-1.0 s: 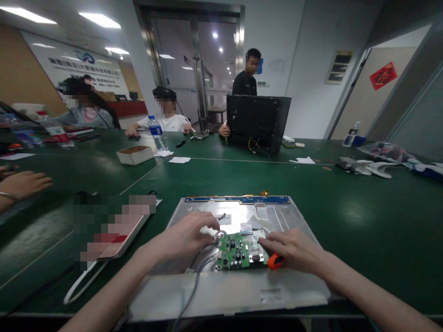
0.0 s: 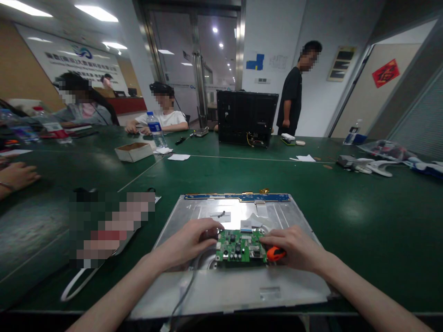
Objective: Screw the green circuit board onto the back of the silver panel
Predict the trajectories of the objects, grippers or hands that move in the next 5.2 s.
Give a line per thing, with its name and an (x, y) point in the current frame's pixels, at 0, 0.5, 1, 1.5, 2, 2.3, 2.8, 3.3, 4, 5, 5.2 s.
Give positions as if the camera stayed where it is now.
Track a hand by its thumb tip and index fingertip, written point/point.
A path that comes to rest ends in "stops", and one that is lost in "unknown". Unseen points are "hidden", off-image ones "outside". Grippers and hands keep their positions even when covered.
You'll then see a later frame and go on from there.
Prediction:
orange-handled screwdriver: (276, 254) (278, 244) (273, 246) (273, 246) (288, 223) (296, 209) (276, 207) stops
left hand: (216, 242)/(223, 234) (215, 247)/(221, 237) (218, 264)/(223, 235) (218, 264)/(225, 235) (215, 245)/(219, 229) (208, 217)/(210, 217) (226, 207)/(221, 213) (225, 212)/(221, 215) (221, 203)/(223, 210) (223, 210)/(221, 214) (221, 209)/(222, 213)
right hand: (273, 260)/(259, 245) (268, 258)/(258, 232) (265, 260)/(256, 231) (265, 262)/(255, 231) (274, 226)/(268, 217) (285, 187)/(271, 197) (276, 186)/(261, 206) stops

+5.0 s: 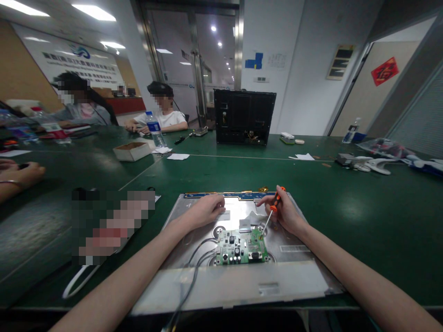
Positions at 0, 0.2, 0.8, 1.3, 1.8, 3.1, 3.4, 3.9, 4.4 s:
left hand: (223, 209)/(221, 212) (220, 207)/(221, 211) (216, 207)/(222, 210) (216, 206)/(223, 208) (216, 212)/(218, 208) (210, 222)/(208, 228) (210, 222)/(209, 226) stops

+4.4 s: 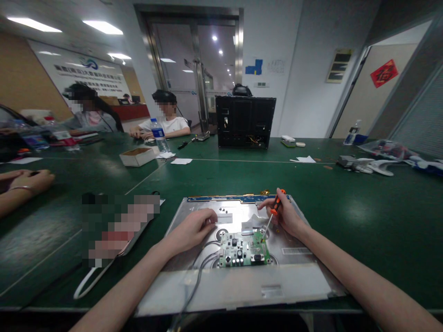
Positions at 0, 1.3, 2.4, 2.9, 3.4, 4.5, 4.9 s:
orange-handled screwdriver: (274, 209) (275, 204) (247, 196) (247, 197) (248, 194) (240, 202) (236, 205)
left hand: (214, 225)/(214, 227) (221, 232)/(221, 234) (225, 235)/(225, 237) stops
right hand: (276, 188)/(261, 209) (272, 186)/(264, 202) (241, 196)/(244, 198) (242, 195)/(245, 197) (244, 195)/(258, 178) (237, 207)/(244, 182) (234, 212)/(238, 186)

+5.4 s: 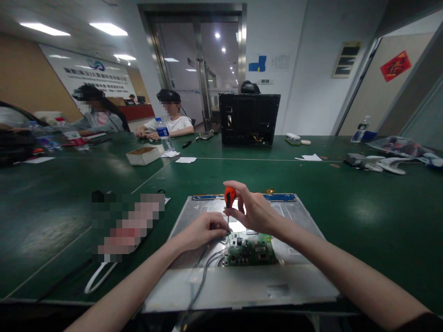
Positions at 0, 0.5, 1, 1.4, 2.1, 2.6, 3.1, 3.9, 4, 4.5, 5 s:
right hand: (228, 211)/(224, 186) (229, 208)/(223, 189) (229, 204)/(217, 187) (225, 205)/(218, 190) (228, 201)/(220, 187) stops

